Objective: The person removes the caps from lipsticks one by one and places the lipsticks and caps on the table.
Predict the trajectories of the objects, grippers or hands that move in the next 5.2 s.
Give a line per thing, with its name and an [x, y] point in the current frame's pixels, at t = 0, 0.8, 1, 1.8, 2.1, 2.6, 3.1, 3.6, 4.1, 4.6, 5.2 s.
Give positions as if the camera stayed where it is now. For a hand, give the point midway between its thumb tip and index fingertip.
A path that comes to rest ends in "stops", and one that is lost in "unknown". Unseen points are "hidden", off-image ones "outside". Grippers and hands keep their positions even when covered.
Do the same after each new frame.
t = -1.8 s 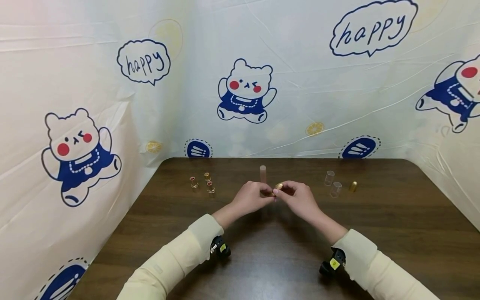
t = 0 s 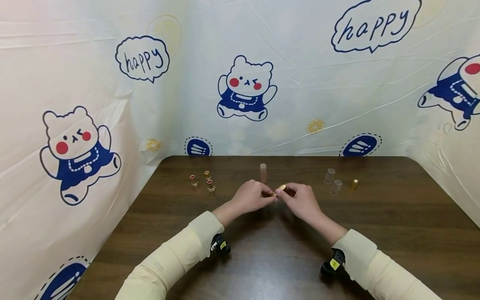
gold lipstick base: [275, 194] [266, 190] [266, 189] [262, 182] [260, 180] [253, 173] [248, 170] [247, 169] stops
gold lipstick cap: [282, 188] [290, 183] [291, 183] [298, 181] [302, 180] [305, 180] [306, 182] [309, 183] stops
left hand: [269, 200] [260, 198] [259, 197] [256, 188] [253, 186] [247, 179] [243, 176] [242, 174] stops
right hand: [271, 193] [281, 188] [281, 188] [289, 186] [292, 185] [296, 185] [298, 186] [301, 187] stops

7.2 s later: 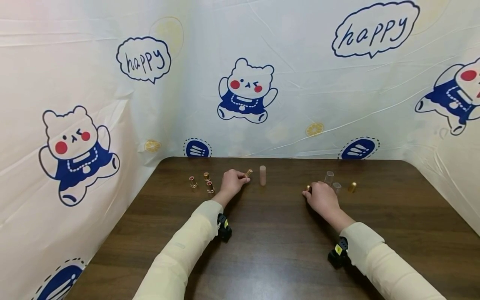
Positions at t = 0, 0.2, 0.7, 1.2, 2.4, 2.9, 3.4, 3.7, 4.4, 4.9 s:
left hand: [242, 179] [241, 178] [240, 178] [239, 178] [236, 180] [236, 180] [236, 179] [235, 177] [234, 174] [235, 171]
right hand: [301, 194] [301, 195] [301, 194] [300, 186] [267, 175] [256, 173] [253, 174] [254, 174] [256, 176] [261, 177]

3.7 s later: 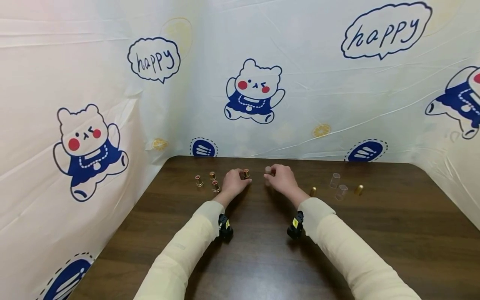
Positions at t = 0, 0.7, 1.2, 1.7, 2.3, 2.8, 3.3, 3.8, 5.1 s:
pink lipstick base: [267, 182] [269, 185] [272, 186] [275, 187] [277, 189] [278, 192] [279, 194] [279, 194] [272, 187]
frosted translucent lipstick cap: [268, 172] [270, 174] [275, 174] [282, 175] [284, 178] [284, 182] [285, 183] [285, 184] [296, 179]
left hand: [241, 177] [240, 174] [241, 171] [254, 176] [272, 189] [275, 195] [275, 197] [275, 199] [267, 195]
right hand: [260, 174] [262, 176] [267, 178] [273, 178] [276, 182] [275, 186] [276, 187] [276, 188] [288, 181]

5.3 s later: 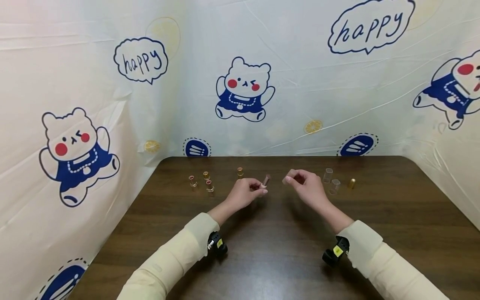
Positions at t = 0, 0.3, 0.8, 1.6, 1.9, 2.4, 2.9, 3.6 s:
frosted translucent lipstick cap: [289, 176] [289, 178] [286, 183] [286, 189] [286, 190] [286, 192] [286, 194] hidden
right hand: [281, 179] [280, 181] [278, 188] [277, 193] [278, 194] stops

